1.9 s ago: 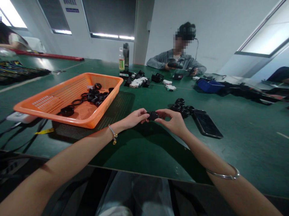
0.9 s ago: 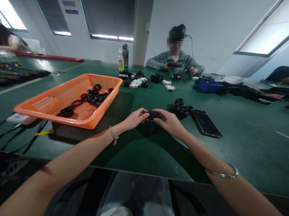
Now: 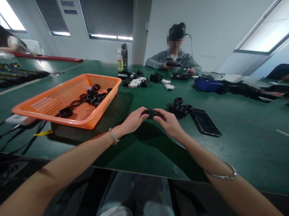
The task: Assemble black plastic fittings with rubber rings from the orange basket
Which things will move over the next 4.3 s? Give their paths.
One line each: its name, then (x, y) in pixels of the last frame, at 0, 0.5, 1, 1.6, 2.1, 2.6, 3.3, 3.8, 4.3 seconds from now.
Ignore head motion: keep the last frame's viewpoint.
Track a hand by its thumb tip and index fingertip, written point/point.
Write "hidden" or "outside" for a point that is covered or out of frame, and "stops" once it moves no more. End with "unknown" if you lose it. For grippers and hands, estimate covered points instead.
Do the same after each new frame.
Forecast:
black plastic fitting: (151, 113) (150, 115) (151, 113) (151, 115) (149, 118) (150, 120) (149, 114) (149, 115) (147, 118)
left hand: (149, 114)/(146, 116) (149, 117)/(147, 116) (148, 113)/(145, 120) (149, 119)/(145, 119) (148, 123)/(146, 119) (146, 124)/(143, 119) (145, 116)/(142, 118) (148, 119)/(144, 118) (147, 121)/(143, 118)
right hand: (153, 117)/(150, 113) (153, 115)/(148, 115) (153, 119)/(148, 110) (152, 118)/(149, 114) (151, 115)/(153, 123) (151, 114)/(155, 123) (149, 118)/(146, 112) (151, 116)/(147, 115) (150, 117)/(149, 112)

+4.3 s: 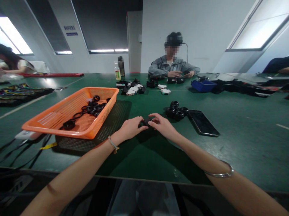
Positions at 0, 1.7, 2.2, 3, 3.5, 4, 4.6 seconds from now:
black plastic fitting: (145, 124) (166, 115) (173, 113) stops
black plastic fitting: (69, 125) hidden (139, 118) (146, 121) stops
left hand: (147, 127)/(142, 124) (90, 112)/(91, 111) (133, 114)/(143, 112) (142, 128)/(144, 117) (142, 123)/(144, 118) (143, 125)/(143, 116) (144, 121)/(143, 120)
right hand: (149, 122)/(148, 118) (163, 117)/(163, 111) (153, 115)/(146, 119) (149, 127)/(148, 117) (150, 125)/(146, 116) (151, 122)/(148, 118) (149, 126)/(145, 120)

